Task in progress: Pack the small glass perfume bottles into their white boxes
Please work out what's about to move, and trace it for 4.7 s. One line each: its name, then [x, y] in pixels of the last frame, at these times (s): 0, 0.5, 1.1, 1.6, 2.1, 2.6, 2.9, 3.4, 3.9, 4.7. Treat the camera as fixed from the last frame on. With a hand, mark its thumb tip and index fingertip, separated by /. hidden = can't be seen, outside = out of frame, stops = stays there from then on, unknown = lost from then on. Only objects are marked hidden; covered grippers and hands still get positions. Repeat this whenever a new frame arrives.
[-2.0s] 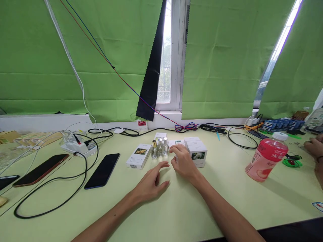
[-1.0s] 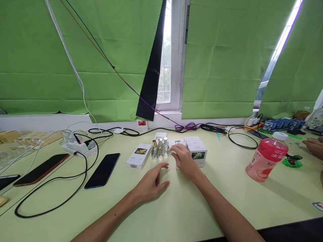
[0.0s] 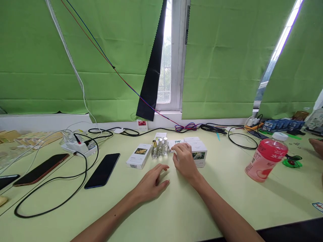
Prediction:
white perfume box with yellow flower picture: [139, 155] [139, 155] [139, 155] [139, 155] [139, 155] [139, 155] [139, 155] [142, 152] [140, 155] [140, 164]
closed white perfume box: [173, 151] [179, 155] [182, 153] stops
left hand: [167, 181]/[169, 172] [167, 181]/[169, 172] [167, 181]/[169, 173] [167, 181]/[169, 173] [168, 181]/[169, 180] [167, 179]/[168, 183] [161, 171]/[162, 176] [147, 158]/[144, 150] [141, 162]/[138, 151] [142, 173]/[136, 155]
right hand: [176, 153]/[169, 151] [177, 151]/[182, 139] [182, 151]/[183, 140] [182, 150]/[183, 141] [170, 156]/[166, 154] [171, 157]/[166, 158] [168, 160]/[163, 161] [161, 170]/[156, 168] [162, 171]/[156, 170] [162, 170]/[157, 161]

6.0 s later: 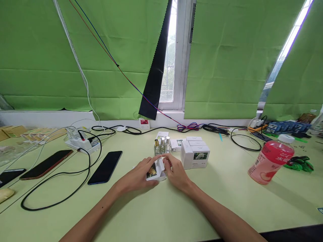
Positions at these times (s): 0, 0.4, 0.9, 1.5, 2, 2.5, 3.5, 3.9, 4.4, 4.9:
white perfume box with yellow flower picture: [153, 171] [155, 171] [155, 173] [155, 175] [157, 180] [158, 182] [154, 178] [154, 176] [155, 174] [155, 171]
glass perfume bottle with gold cap: [157, 148] [157, 148] [157, 148] [156, 148] [157, 151] [159, 154] [163, 155] [164, 159] stops
left hand: [155, 182]/[161, 156] [158, 182]/[163, 163] [158, 183]/[163, 167] [158, 185]/[164, 169] [161, 193]/[169, 174] [161, 197]/[170, 175] [158, 191]/[162, 176] [157, 188]/[160, 174] [158, 185]/[161, 173] [158, 182]/[161, 169]
right hand: [165, 160]/[160, 159] [164, 161]/[159, 160] [167, 158]/[161, 153] [158, 148]/[154, 138] [155, 153]/[153, 142] [159, 156]/[155, 146] [165, 159]/[160, 148] [168, 159]/[162, 147] [170, 163]/[164, 148] [170, 162]/[165, 147]

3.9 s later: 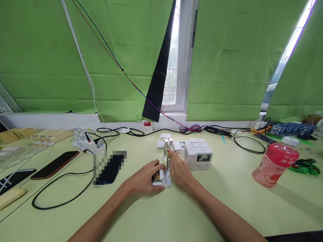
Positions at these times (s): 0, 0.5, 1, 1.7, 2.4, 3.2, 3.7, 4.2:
white perfume box with yellow flower picture: [159, 177] [159, 175] [159, 172] [157, 167] stops
left hand: [162, 188]/[164, 175] [163, 186]/[165, 174] [162, 183]/[165, 170] [162, 173]/[162, 161] [163, 174]/[163, 159] [162, 176]/[165, 161] [164, 174]/[164, 159] [165, 174]/[163, 157]
right hand: [172, 161]/[166, 149] [174, 164]/[168, 149] [173, 163]/[169, 148] [173, 161]/[170, 148] [172, 162]/[171, 147] [173, 160]/[172, 148] [173, 158]/[175, 146] [172, 158]/[175, 149]

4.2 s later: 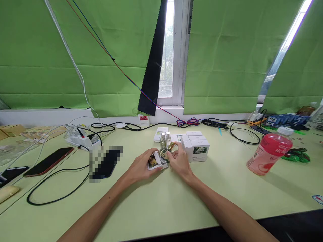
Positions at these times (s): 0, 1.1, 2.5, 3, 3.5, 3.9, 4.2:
glass perfume bottle with gold cap: [166, 153] [166, 155] [166, 157] [166, 158] stops
right hand: [168, 152]/[171, 143] [167, 152]/[172, 147] [166, 153]/[170, 149] [165, 154]/[168, 149] [165, 152]/[170, 152] stops

